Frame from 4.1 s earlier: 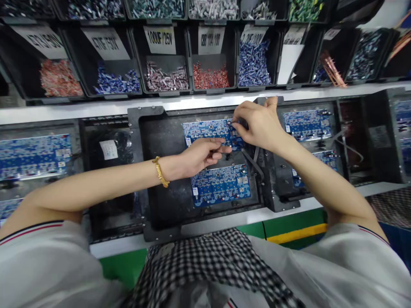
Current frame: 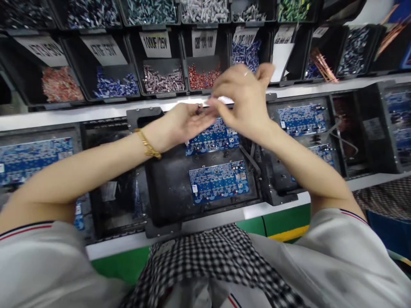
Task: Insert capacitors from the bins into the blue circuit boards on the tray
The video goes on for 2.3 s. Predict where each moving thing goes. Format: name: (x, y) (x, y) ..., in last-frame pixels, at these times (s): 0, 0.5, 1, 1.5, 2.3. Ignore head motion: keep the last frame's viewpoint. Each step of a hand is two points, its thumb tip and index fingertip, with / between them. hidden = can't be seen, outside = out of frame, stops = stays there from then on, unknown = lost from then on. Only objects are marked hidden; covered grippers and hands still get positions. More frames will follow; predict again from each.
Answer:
small handful of dark capacitors: (200, 111) (214, 133) (214, 141) (214, 141) (219, 179)
left hand: (203, 110)/(211, 99) (219, 125)/(228, 122) (220, 133)/(227, 129) (219, 130)/(226, 133) (223, 172)/(231, 168)
right hand: (209, 97)/(213, 102) (233, 112)/(231, 117) (230, 116)/(227, 119) (232, 115)/(228, 122) (242, 161)/(238, 165)

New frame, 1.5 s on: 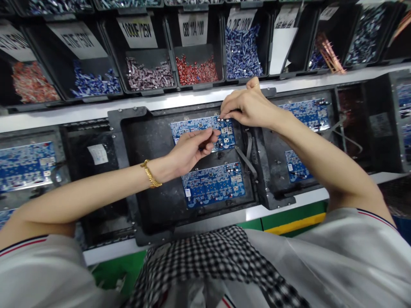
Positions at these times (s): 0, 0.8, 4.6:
small handful of dark capacitors: (205, 144) (212, 184) hidden
left hand: (212, 131)/(219, 135) (216, 176)/(224, 172) unknown
right hand: (226, 114)/(222, 121) (238, 163)/(233, 167) (230, 111)/(232, 114)

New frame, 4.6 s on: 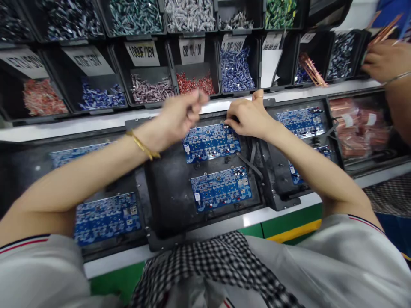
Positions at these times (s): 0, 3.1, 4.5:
black tray with two blue circuit boards: (202, 173) (270, 152) (292, 163)
black tray with two blue circuit boards: (77, 198) (161, 182) (183, 179)
right hand: (227, 120)/(229, 123) (314, 155)/(310, 160) (224, 127)/(227, 130)

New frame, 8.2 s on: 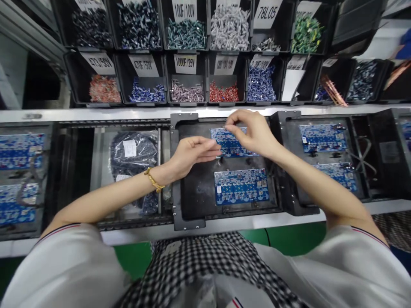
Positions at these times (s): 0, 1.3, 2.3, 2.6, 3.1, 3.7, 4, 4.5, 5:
few small capacitors: hidden hidden hidden (223, 67) (212, 158) (234, 196) (239, 210) (245, 210) (239, 205)
left hand: (221, 142)/(218, 147) (220, 138)/(225, 142) unknown
right hand: (225, 129)/(226, 133) (224, 138)/(224, 140) (226, 172)/(227, 174) (226, 172)/(227, 174) (226, 168)/(229, 168) (265, 194)/(263, 195) (261, 196)/(258, 197) (261, 197)/(259, 199) (255, 200)/(251, 200)

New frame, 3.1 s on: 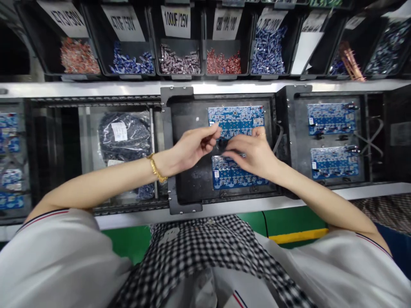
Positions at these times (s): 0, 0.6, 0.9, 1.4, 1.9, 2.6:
few small capacitors: (209, 139) (232, 179) (237, 194) (243, 193) (237, 188) (229, 175)
left hand: (219, 123)/(221, 131) (241, 165)/(245, 173) (248, 182)/(246, 194) (252, 186)/(252, 192) (237, 178)/(246, 184) (236, 168)/(240, 172)
right hand: (225, 150)/(227, 151) (265, 178)/(262, 179) (260, 180)/(257, 181) (261, 181)/(258, 183) (254, 184)/(250, 184) (244, 182)/(245, 184)

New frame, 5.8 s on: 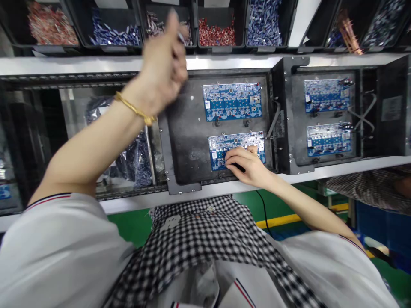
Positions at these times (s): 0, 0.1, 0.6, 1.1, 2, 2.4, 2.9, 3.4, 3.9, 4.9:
handful of blue capacitors: (180, 38) (210, 92) (214, 144) (215, 137) (213, 131) (221, 135) (220, 131) (231, 135) (227, 136) (210, 144)
left hand: (178, 15)/(189, 41) (209, 77)/(217, 89) (216, 132)/(220, 143) (220, 123)/(225, 132) (218, 119)/(224, 123) (233, 125)/(240, 125) (227, 119)/(234, 124) (236, 127)/(244, 129) (233, 128)/(241, 130) (216, 133)/(222, 141)
right hand: (229, 164)/(227, 167) (229, 165)/(227, 168) (227, 165)/(227, 169) (229, 124)/(227, 127) (220, 113)/(222, 117) (240, 105)/(233, 111) (237, 108)/(233, 114) (254, 107)/(252, 111) (249, 108)/(251, 111) (230, 157)/(227, 161)

